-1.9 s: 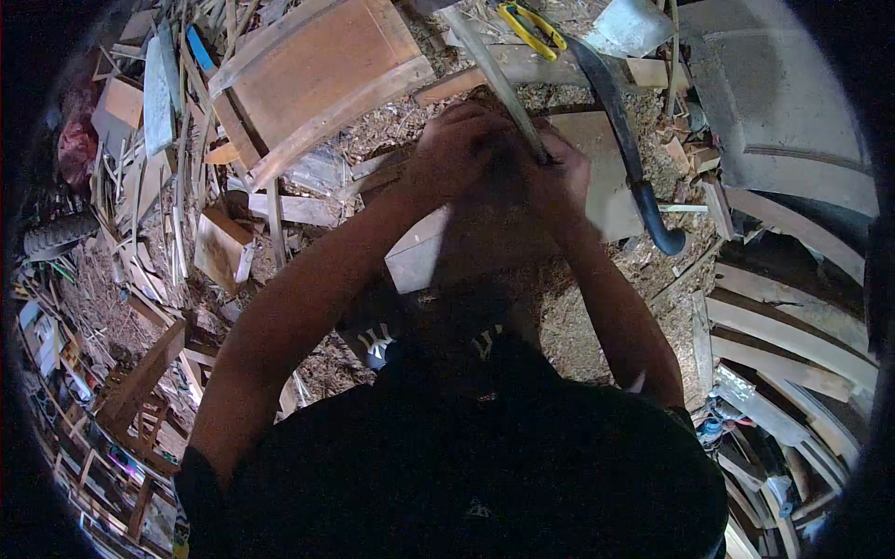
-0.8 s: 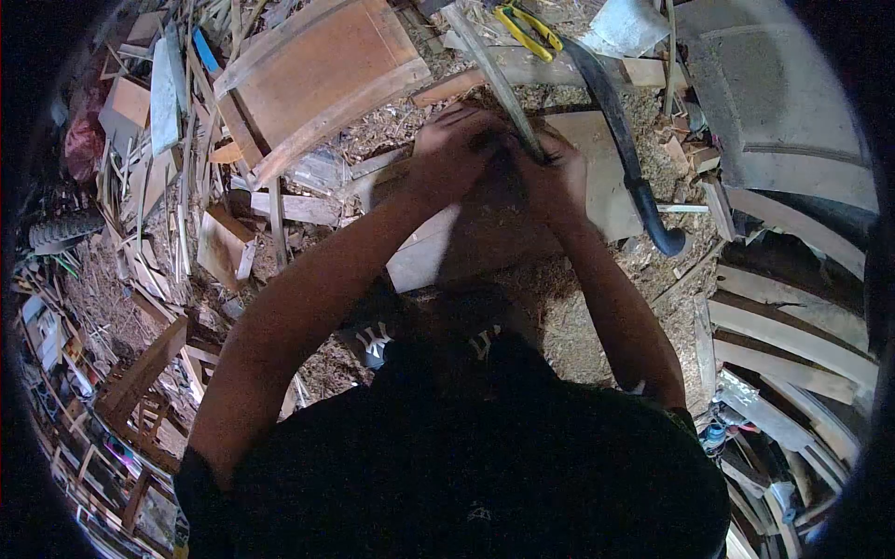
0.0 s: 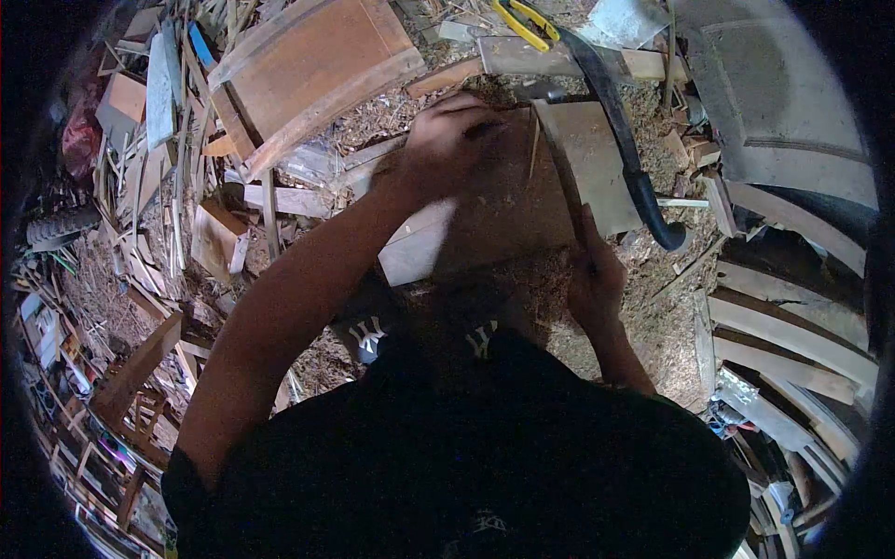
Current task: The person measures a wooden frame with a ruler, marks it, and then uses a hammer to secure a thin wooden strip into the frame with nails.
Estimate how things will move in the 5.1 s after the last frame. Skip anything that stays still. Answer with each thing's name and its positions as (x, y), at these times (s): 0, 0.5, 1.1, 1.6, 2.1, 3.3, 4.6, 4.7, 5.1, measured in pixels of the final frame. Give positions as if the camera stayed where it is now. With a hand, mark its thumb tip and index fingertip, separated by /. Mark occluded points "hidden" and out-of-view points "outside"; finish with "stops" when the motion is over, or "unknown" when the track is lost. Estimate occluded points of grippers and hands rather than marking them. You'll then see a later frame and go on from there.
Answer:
hammer with wooden handle: (564, 170) (562, 185) (566, 177) (559, 181) (554, 188) (584, 166) (490, 54) stops
thin pale wooden strip: (396, 143) (397, 144) (396, 144) (398, 143) (399, 143) (397, 126) (374, 47) (366, 45) (428, 41)
left hand: (501, 130)/(497, 116) (501, 133)/(499, 116) (499, 129)/(499, 114) (501, 132)/(504, 116) (502, 137)/(505, 120) (477, 135)/(485, 109) (456, 95)/(473, 61) (445, 92)/(461, 56) (375, 66)/(356, 33)
right hand: (582, 237)/(586, 202) (588, 255)/(591, 220) (586, 254)/(588, 220) (584, 252)/(585, 216) (595, 254)/(595, 221) (593, 246)/(600, 210) (481, 97)/(479, 103) (468, 92)/(465, 101) (515, 94)/(506, 95)

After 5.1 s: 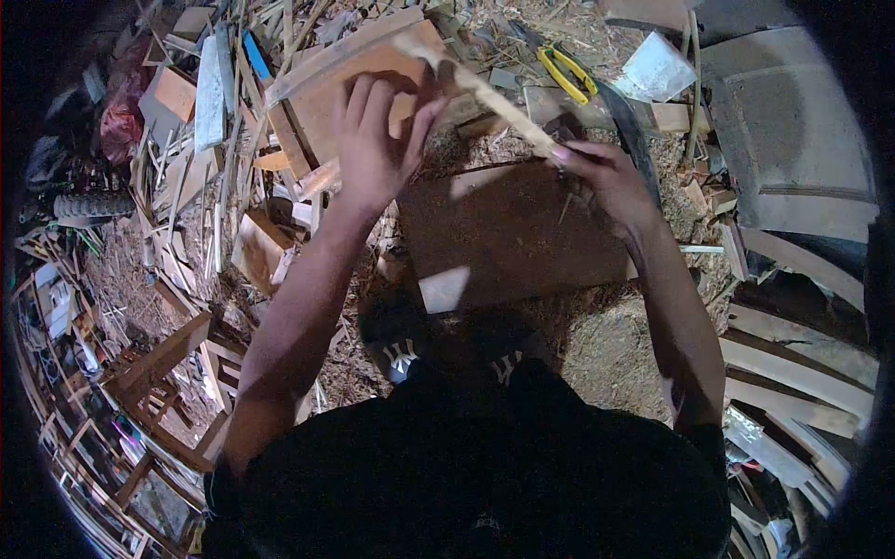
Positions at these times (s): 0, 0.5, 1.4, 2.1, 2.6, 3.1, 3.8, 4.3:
thin pale wooden strip: (482, 91) (620, 66) (580, 34) (589, 46) (577, 44) (578, 83) (704, 157) (714, 163)
framed wooden panel: (343, 98) (377, 87) (427, 150) (441, 160) (430, 173) (437, 192) (526, 205) (525, 205)
left hand: (439, 113)/(425, 80) (403, 118)/(408, 91) (506, 194)/(468, 134) (528, 197)/(501, 137) (504, 212)/(492, 152) (531, 243)/(501, 185) (617, 268)/(607, 210) (624, 281)/(701, 200)
right hand: (557, 149)/(549, 147) (624, 158)/(605, 141) (574, 107)/(565, 93) (580, 118)/(572, 106) (575, 127)/(567, 117) (583, 159)/(575, 150) (687, 231)/(680, 214) (688, 237)/(682, 226)

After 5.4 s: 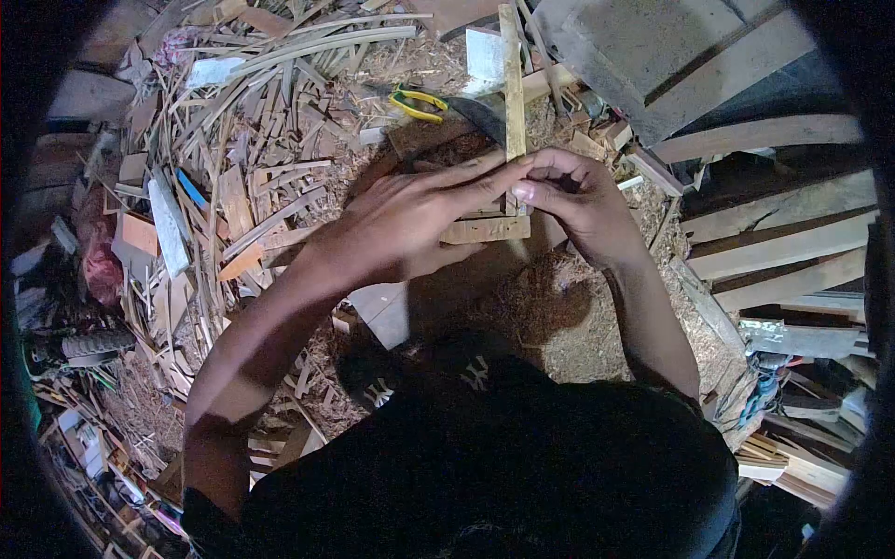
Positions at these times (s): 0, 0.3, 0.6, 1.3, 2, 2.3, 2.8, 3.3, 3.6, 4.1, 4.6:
hammer with wooden handle: hidden hidden hidden (537, 216) (637, 228) (638, 250) (615, 232) (537, 95) (507, 91) (527, 92) (527, 90)
thin pale wooden strip: (513, 103) (510, 101) (511, 99) (506, 105) (504, 106) (507, 98) (493, 88) (492, 90) (483, 87) (493, 82) (492, 77)
left hand: (477, 242)/(529, 162) (479, 238)/(529, 154) (482, 239)/(532, 156) (467, 236)/(521, 156) (470, 239)/(519, 155) (464, 236)/(521, 152) (465, 229)/(515, 137) (462, 222)/(509, 127) (460, 228)/(498, 142) (468, 226)/(511, 183) (464, 222)/(508, 175)
right hand: (515, 185)/(513, 175) (516, 179)/(512, 168) (518, 179)/(512, 171) (534, 209)/(540, 186) (631, 287)/(627, 276) (665, 316)/(668, 283) (655, 312)/(654, 259) (526, 182)/(531, 173) (501, 159)/(505, 167) (503, 147)/(510, 161) (498, 143)/(508, 156)

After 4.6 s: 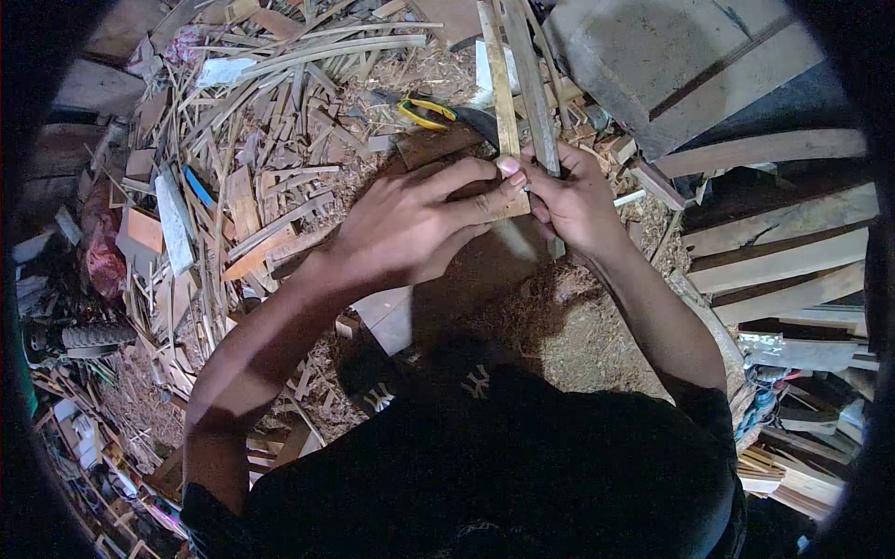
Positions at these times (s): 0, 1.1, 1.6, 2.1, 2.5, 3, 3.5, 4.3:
hammer with wooden handle: (536, 106) (530, 110) (541, 109) (540, 105) (539, 104) (577, 111) (608, 232) (604, 232)
left hand: (470, 233)/(514, 189) (479, 233)/(516, 131) (476, 229)/(518, 133) (476, 224)/(514, 130) (478, 223)/(514, 126) (465, 220)/(504, 128) (466, 223)/(503, 130) (466, 215)/(497, 126)
right hand: (505, 157)/(515, 170) (505, 166)/(508, 170) (513, 159)/(515, 172) (513, 151)/(512, 165) (511, 146)/(512, 162) (581, 177)/(564, 184) (652, 301)/(644, 253) (663, 298)/(654, 254)

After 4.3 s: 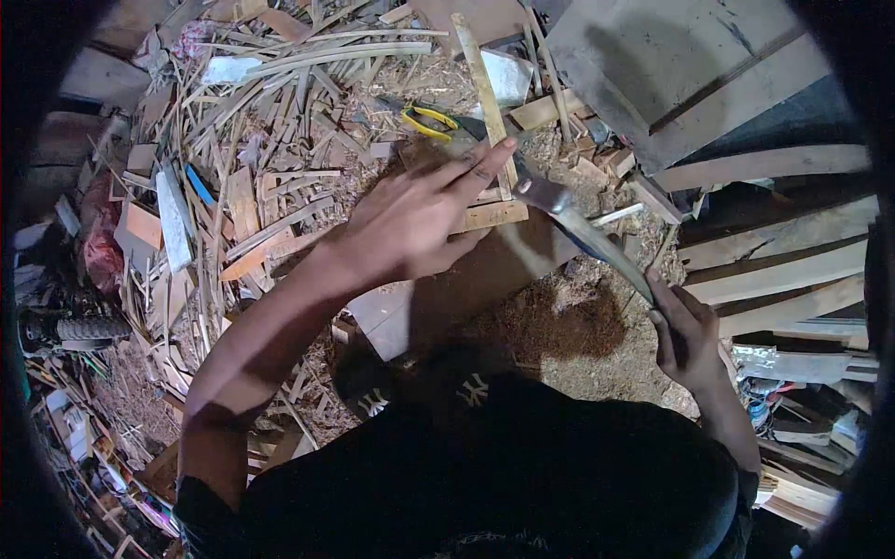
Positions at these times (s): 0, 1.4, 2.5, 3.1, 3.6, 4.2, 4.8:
hammer with wooden handle: (601, 246) (588, 246) (590, 245) (589, 238) (655, 290) (671, 295) (657, 244)
right hand: (657, 311)/(650, 268) (646, 308)/(640, 268) (635, 306)/(634, 264) (640, 304)/(639, 266) (645, 305)/(646, 265) (646, 307)/(646, 276) (654, 306)/(669, 274)

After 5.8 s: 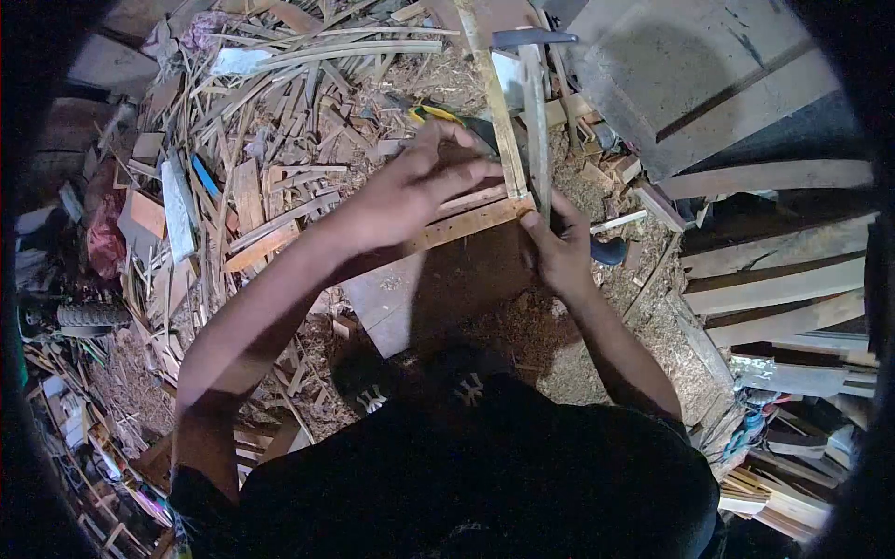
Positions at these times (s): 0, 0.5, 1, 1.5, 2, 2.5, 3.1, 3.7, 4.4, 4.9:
hammer with wooden handle: (537, 129) (546, 130) (630, 202) (521, 153) (513, 161) (531, 117) (580, 111) (599, 223) (638, 272) (587, 231)
thin pale wooden strip: (495, 98) (482, 97) (474, 100) (492, 142) (448, 56) (476, 99) (487, 102) (477, 96) (478, 96) (471, 92)
left hand: (482, 172)/(480, 133) (505, 107)/(504, 119) (501, 103)/(500, 118) (499, 103)/(499, 111) (502, 99)/(497, 115) (498, 104)/(503, 104) (517, 127)/(510, 113) (509, 112)/(501, 101) (512, 112)/(502, 101) (504, 104)/(499, 99)
right hand: (515, 212)/(515, 181) (517, 212)/(515, 191) (586, 249)/(585, 235) (524, 203)/(533, 180) (514, 190)/(527, 174) (516, 181)/(528, 172) (552, 192)/(547, 176) (627, 298)/(621, 253) (633, 314)/(630, 277) (631, 301)/(613, 258)

